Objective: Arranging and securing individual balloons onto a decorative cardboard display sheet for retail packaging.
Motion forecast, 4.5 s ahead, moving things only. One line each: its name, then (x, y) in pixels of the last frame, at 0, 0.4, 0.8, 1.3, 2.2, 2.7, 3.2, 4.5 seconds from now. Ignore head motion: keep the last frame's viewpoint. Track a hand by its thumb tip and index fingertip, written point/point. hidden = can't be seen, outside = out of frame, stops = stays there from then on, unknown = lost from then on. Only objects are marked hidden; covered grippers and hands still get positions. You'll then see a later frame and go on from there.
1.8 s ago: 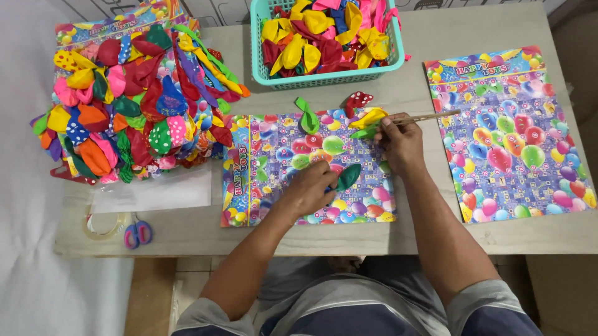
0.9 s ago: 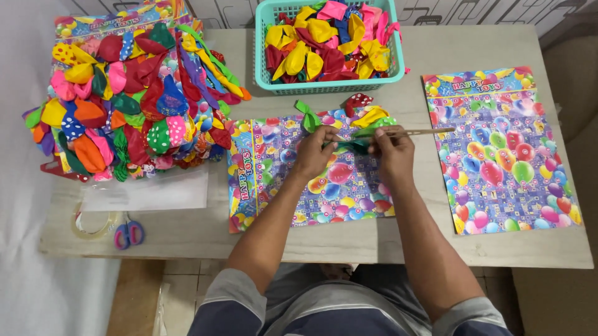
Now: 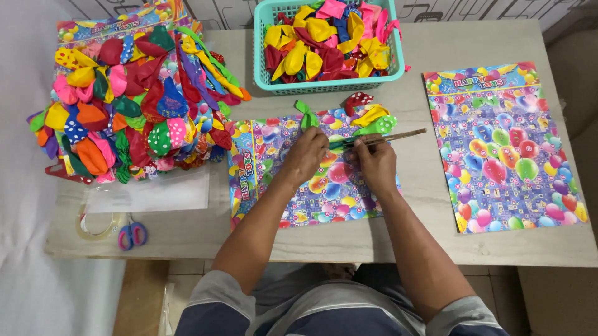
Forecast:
thin brown stick tool: (391, 137) (392, 138) (387, 139) (393, 138) (400, 137) (413, 134) (397, 137) (439, 134)
dark green balloon: (340, 144) (342, 143) (342, 141) (342, 143) (343, 140) (353, 138) (343, 143) (386, 142)
left hand: (327, 151)/(326, 147) (326, 150)/(325, 147) (327, 149)/(327, 147) (323, 146)/(323, 141) (314, 136)/(316, 131) (326, 140)/(328, 139) (334, 141)/(335, 138) (339, 145)/(337, 138)
right hand: (358, 142)/(356, 144) (358, 144)/(355, 144) (352, 144)/(352, 142) (359, 143)/(356, 143) (366, 142)/(364, 142) (377, 137)/(375, 138) (358, 137)/(357, 137) (405, 129)/(403, 132)

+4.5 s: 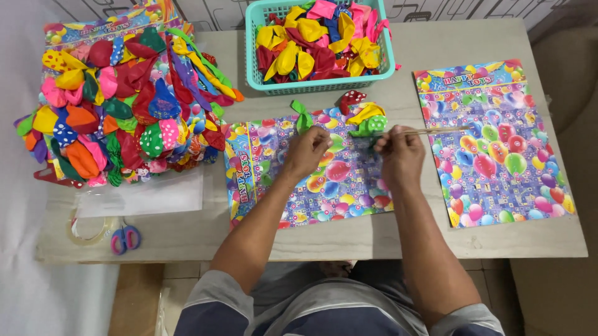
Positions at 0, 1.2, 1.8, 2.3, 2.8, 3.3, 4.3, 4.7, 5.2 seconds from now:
thin brown stick tool: (430, 131) (394, 128) (395, 143) (401, 133) (414, 131) (420, 128) (419, 128) (416, 126) (414, 125)
dark green balloon: (378, 140) (394, 143) (376, 141) (360, 139) (362, 138) (363, 134) (368, 128) stops
left hand: (332, 144)/(330, 137) (327, 116)/(326, 116) (328, 114)/(328, 113) (329, 112)/(331, 102) (324, 147)/(327, 137) (319, 143)/(320, 130) (293, 113)/(279, 104) (295, 91)/(289, 89) (327, 74)/(316, 67)
right hand: (397, 127)/(395, 130) (359, 138)/(361, 145) (357, 145)/(357, 146) (368, 131)/(367, 136) (377, 129)/(375, 134) (384, 124)/(381, 129) (385, 127)/(381, 130) (381, 127)/(378, 129) (377, 128)/(375, 132)

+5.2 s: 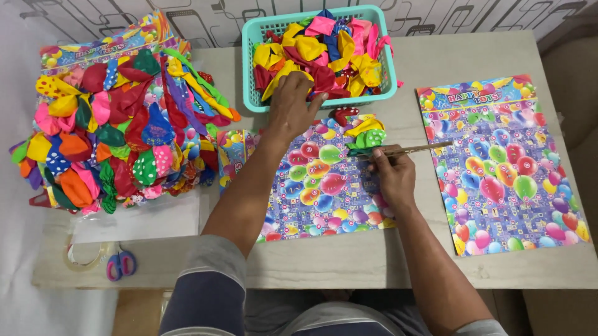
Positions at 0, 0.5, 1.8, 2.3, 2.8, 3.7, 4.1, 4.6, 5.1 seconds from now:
thin brown stick tool: (415, 148) (415, 149) (425, 148) (401, 160) (396, 154) (379, 155) (387, 155) (390, 156) (397, 156)
left hand: (325, 94)/(314, 86) (331, 73)/(323, 70) (338, 169)/(342, 163) (332, 166)/(334, 155) (338, 170)/(340, 161) (336, 172)/(339, 165) (333, 164)/(336, 161) (337, 170)/(332, 164) (333, 166)/(330, 161)
right hand: (377, 150)/(374, 154) (377, 151)/(375, 154) (382, 145)/(381, 149) (360, 162)/(359, 159) (357, 163)/(355, 163) (343, 181)/(342, 183) (348, 175)/(348, 175) (351, 177)/(351, 180) (358, 173)/(357, 176)

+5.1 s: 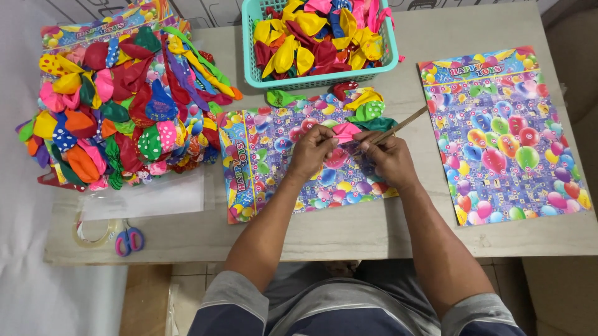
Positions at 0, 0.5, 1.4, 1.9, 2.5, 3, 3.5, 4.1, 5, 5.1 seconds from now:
thin brown stick tool: (399, 126) (398, 127) (395, 126) (393, 124) (393, 121) (468, 114) (401, 118) (401, 119) (391, 148) (388, 153)
pink balloon: (346, 132) (345, 132) (343, 134) (342, 133) (342, 132) (403, 113) (357, 137) (394, 130) (390, 134) (390, 133)
left hand: (335, 141)/(332, 137) (333, 141)/(332, 138) (340, 146)/(336, 136) (341, 147)/(341, 140) (341, 144)/(343, 138) (333, 139)/(335, 132) (340, 136)/(340, 130) (322, 104)/(320, 92) (323, 96)/(321, 100) (322, 94)/(321, 99)
right hand: (361, 144)/(360, 148) (359, 144)/(359, 149) (357, 132)/(355, 141) (352, 131)/(351, 137) (351, 136)/(348, 140) (418, 108)/(416, 113) (364, 130)/(361, 137) (365, 133)/(363, 140) (352, 145)/(351, 143) (354, 148)/(352, 143)

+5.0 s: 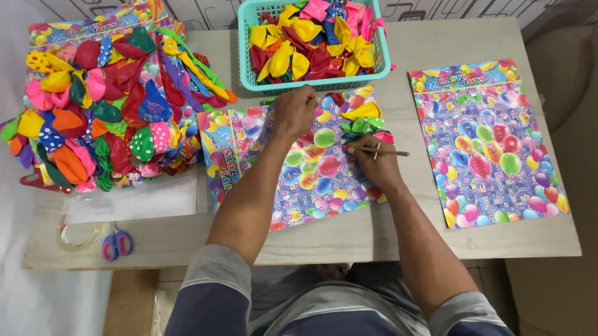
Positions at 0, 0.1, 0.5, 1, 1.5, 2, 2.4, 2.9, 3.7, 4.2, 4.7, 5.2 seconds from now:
thin brown stick tool: (383, 152) (380, 157) (384, 147) (385, 143) (394, 136) (396, 134) (398, 131) (406, 132) (405, 134) (402, 141) (405, 134) (403, 134)
pink balloon: (382, 138) (382, 138) (382, 138) (380, 137) (349, 145) (347, 144) (348, 142) (348, 140) (351, 143) stops
left hand: (318, 101)/(315, 104) (316, 98)/(316, 103) (317, 100)/(316, 103) (317, 101)/(315, 104) (316, 101)/(314, 104) (316, 107)/(314, 97) (348, 155)/(340, 140) (352, 147)/(346, 139) (349, 146)/(348, 139) (344, 141)/(348, 137) (348, 144)/(349, 138) (301, 116)/(300, 104)
right hand: (345, 149)/(344, 147) (347, 152)/(346, 147) (348, 148)/(350, 146) (350, 146)/(354, 146) (351, 142)/(354, 144) (354, 139)/(356, 141) (357, 136)/(359, 137) (364, 136)/(366, 139) (364, 138)/(365, 137) (354, 146)/(358, 138) (360, 140)/(361, 142) (357, 141)/(358, 144)

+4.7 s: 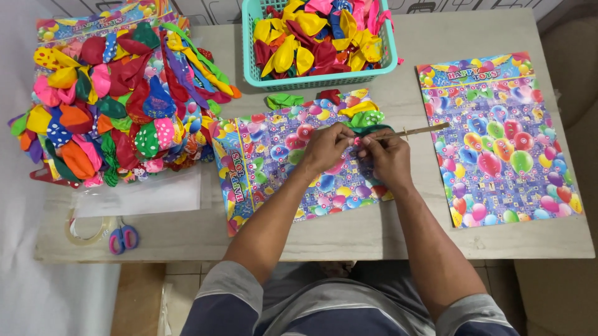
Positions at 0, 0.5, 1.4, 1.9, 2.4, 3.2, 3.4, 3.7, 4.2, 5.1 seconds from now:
thin brown stick tool: (412, 132) (410, 132) (387, 140) (410, 139) (433, 132) (421, 130) (424, 131) (422, 131) (433, 138) (428, 136)
red polka-dot balloon: (329, 95) (329, 95) (329, 95) (329, 95) (329, 95) (329, 95) (333, 92) (340, 90) (371, 100) (371, 100)
left hand: (353, 141)/(354, 136) (306, 113)/(304, 101) (318, 98)/(314, 101) (310, 101)/(308, 100) (339, 148)/(332, 129) (340, 138)/(335, 121) (339, 121)/(331, 101) (346, 122)/(351, 100) (330, 128)/(326, 112) (337, 82)/(326, 73)
right hand: (365, 138)/(366, 140) (362, 138)/(363, 142) (350, 145)/(352, 142) (364, 140)/(363, 139) (386, 128)/(384, 130) (378, 130)/(376, 132) (380, 133)/(378, 134) (379, 132)/(376, 132) (390, 130)/(386, 128) (386, 127)/(385, 129)

